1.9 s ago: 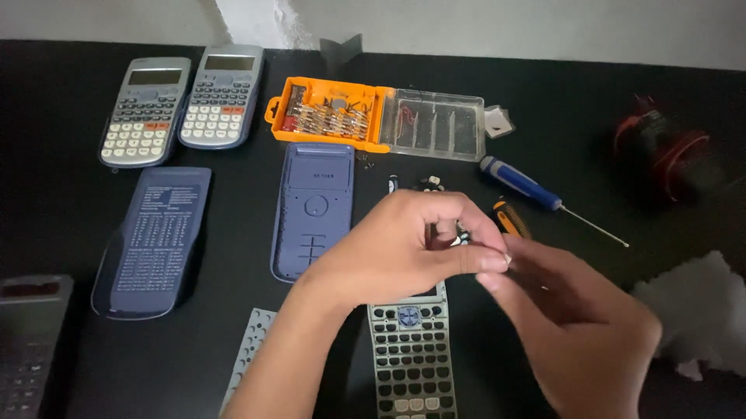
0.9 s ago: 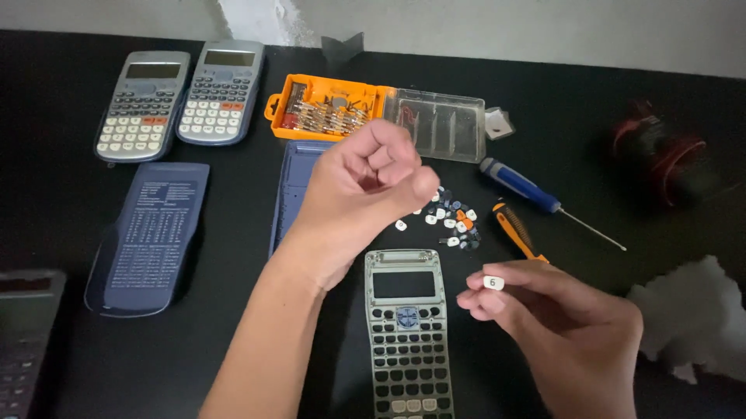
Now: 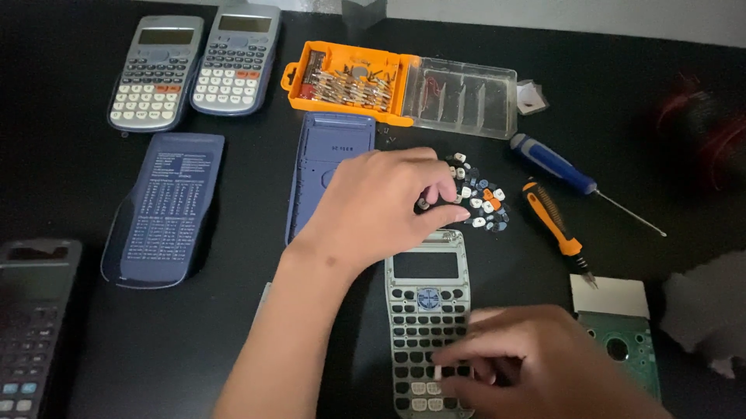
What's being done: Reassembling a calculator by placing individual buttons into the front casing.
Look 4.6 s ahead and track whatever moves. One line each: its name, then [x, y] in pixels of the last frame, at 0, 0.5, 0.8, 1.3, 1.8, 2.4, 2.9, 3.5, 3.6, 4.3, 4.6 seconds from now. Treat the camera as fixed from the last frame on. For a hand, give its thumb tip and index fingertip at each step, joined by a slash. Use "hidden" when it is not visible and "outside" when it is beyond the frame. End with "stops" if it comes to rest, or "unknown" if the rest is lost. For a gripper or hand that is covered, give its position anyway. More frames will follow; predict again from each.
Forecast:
white calculator key: [429, 203] [429, 203] [429, 203] [429, 203] [464, 231] [514, 270] [493, 335] [471, 403] [471, 402] hidden hidden
left hand: [462, 211]/[446, 203] [459, 208]/[443, 203] [460, 207]/[443, 202] [409, 194]/[417, 189] [420, 211]/[429, 211] [510, 277]/[518, 245] [440, 195]/[445, 162] [411, 176]/[419, 126] [419, 178]/[432, 130] [442, 200]/[446, 182] [443, 203]/[440, 186]
right hand: [445, 390]/[424, 365] [436, 373]/[427, 367] [436, 390]/[424, 384] [427, 373]/[434, 372] [451, 314]/[454, 315] [446, 332]/[445, 329] [451, 386]/[452, 386] [467, 390]/[469, 387] [467, 395]/[475, 394] [460, 364]/[472, 357] [458, 320]/[467, 330]

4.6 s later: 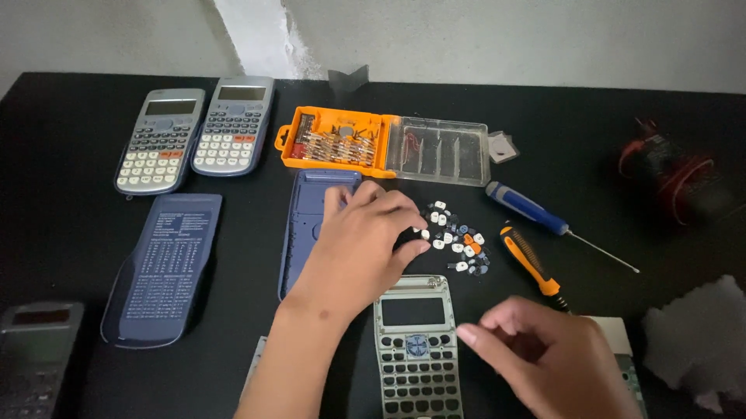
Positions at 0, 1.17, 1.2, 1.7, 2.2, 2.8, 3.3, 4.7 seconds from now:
white calculator key: hidden hidden hidden hidden hidden [502, 273] [479, 312] [420, 397]
left hand: [425, 246]/[421, 230] [428, 250]/[428, 251] [429, 251]/[426, 251] [410, 257]/[430, 256] [425, 253]/[429, 261] [491, 269]/[505, 246] [459, 224]/[472, 214] [448, 222]/[462, 218]
right hand: [446, 361]/[456, 370] [449, 312]/[458, 322] [451, 310]/[460, 320] [461, 299]/[470, 309] [483, 290]/[493, 304] [477, 290]/[480, 289] [464, 333]/[459, 317] [419, 395]/[413, 390]

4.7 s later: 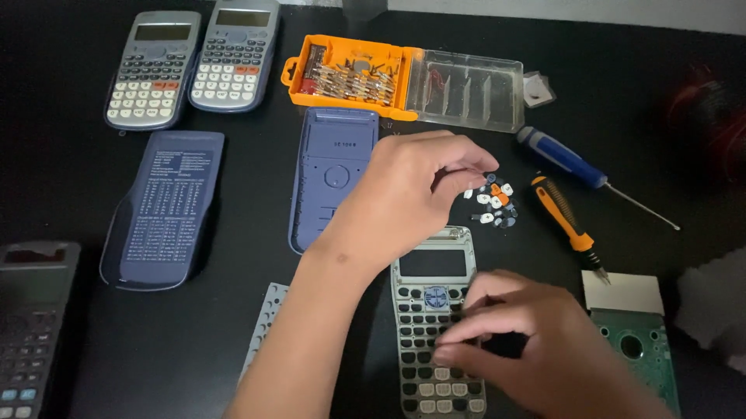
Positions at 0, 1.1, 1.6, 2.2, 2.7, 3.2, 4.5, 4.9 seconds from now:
white calculator key: [441, 356] hidden [456, 353] stops
left hand: [479, 173]/[495, 169] [508, 202]/[512, 173] [531, 228]/[547, 217] [539, 241]/[551, 231] [450, 94]/[460, 94] [440, 77]/[446, 77] [483, 118]/[481, 109] [462, 186]/[491, 153]
right hand: [436, 354]/[428, 348] [434, 352]/[467, 347] [467, 254]/[486, 255] [534, 240]/[535, 216] [478, 318]/[466, 308] [464, 404]/[467, 409] [477, 388]/[504, 369] [478, 354]/[503, 343]

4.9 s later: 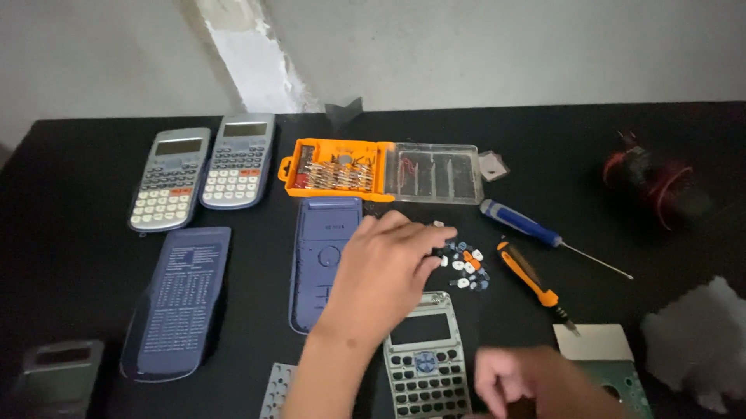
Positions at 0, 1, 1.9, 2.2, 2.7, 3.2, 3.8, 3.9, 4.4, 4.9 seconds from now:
small dark calculator key: hidden [448, 243] [453, 390] [436, 396] [442, 393] [433, 392] hidden hidden hidden hidden
small dark calculator key: hidden hidden hidden hidden hidden hidden [485, 282] [485, 282] [479, 283] [471, 309]
left hand: [433, 261]/[453, 231] [440, 243]/[440, 216] [423, 263]/[424, 239] [426, 267]/[436, 253] [431, 273]/[436, 261] [430, 268]/[434, 258] [436, 274]/[438, 263] [453, 288]/[455, 273] [460, 284]/[463, 274] [436, 279]/[442, 265]
right hand: outside/[492, 410] [453, 264]/[446, 241] [458, 389]/[454, 375] [439, 406]/[433, 388] [445, 398]/[436, 384] [432, 396]/[439, 393] [495, 293]/[490, 273] [496, 294]/[491, 280] [492, 290]/[486, 279] [480, 317]/[469, 306]

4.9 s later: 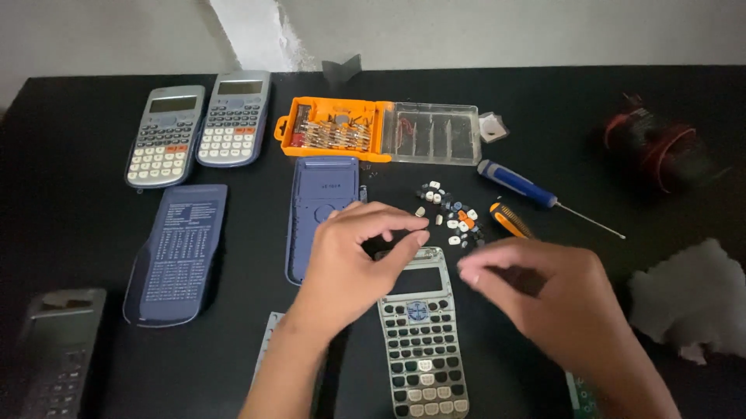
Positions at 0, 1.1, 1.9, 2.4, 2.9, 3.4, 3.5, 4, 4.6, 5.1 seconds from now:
small dark calculator key: [459, 270] [434, 350] [451, 316] [441, 329] [430, 351] [437, 339] [434, 342] [444, 321] [457, 290] [457, 304]
left hand: [425, 240]/[431, 226] [411, 232]/[415, 221] [374, 203]/[379, 185] [371, 201]/[374, 183] [370, 198]/[375, 182] [373, 199]/[374, 180] [373, 199]/[375, 181] [434, 283]/[440, 273] [461, 312]/[463, 298] [466, 334]/[457, 316]
right hand: [467, 278]/[457, 268] [437, 351]/[430, 357] [456, 328]/[446, 312] [447, 330]/[438, 331] [435, 352]/[426, 354] [440, 348]/[432, 344] [436, 353]/[436, 348] [451, 307]/[462, 314] [462, 301]/[456, 277] [465, 315]/[454, 288]

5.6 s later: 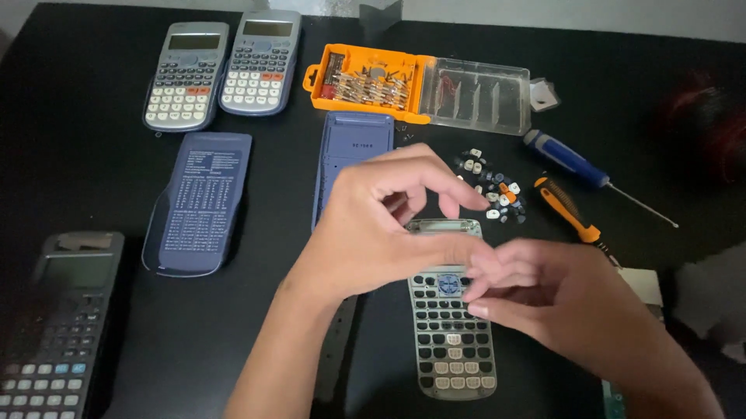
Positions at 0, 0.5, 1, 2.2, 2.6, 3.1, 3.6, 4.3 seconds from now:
left hand: [493, 260]/[482, 210] [488, 233]/[473, 200] [486, 224]/[468, 201] [439, 197]/[442, 195] [441, 206]/[462, 188] [444, 204]/[466, 188] [441, 201]/[465, 184] [498, 233]/[514, 208]
right hand: [472, 313]/[466, 287] [462, 318]/[454, 300] [460, 317]/[473, 310] [568, 221]/[577, 204] [515, 228]/[516, 206] [500, 229]/[501, 215] [501, 239]/[504, 225] [511, 230]/[525, 218]

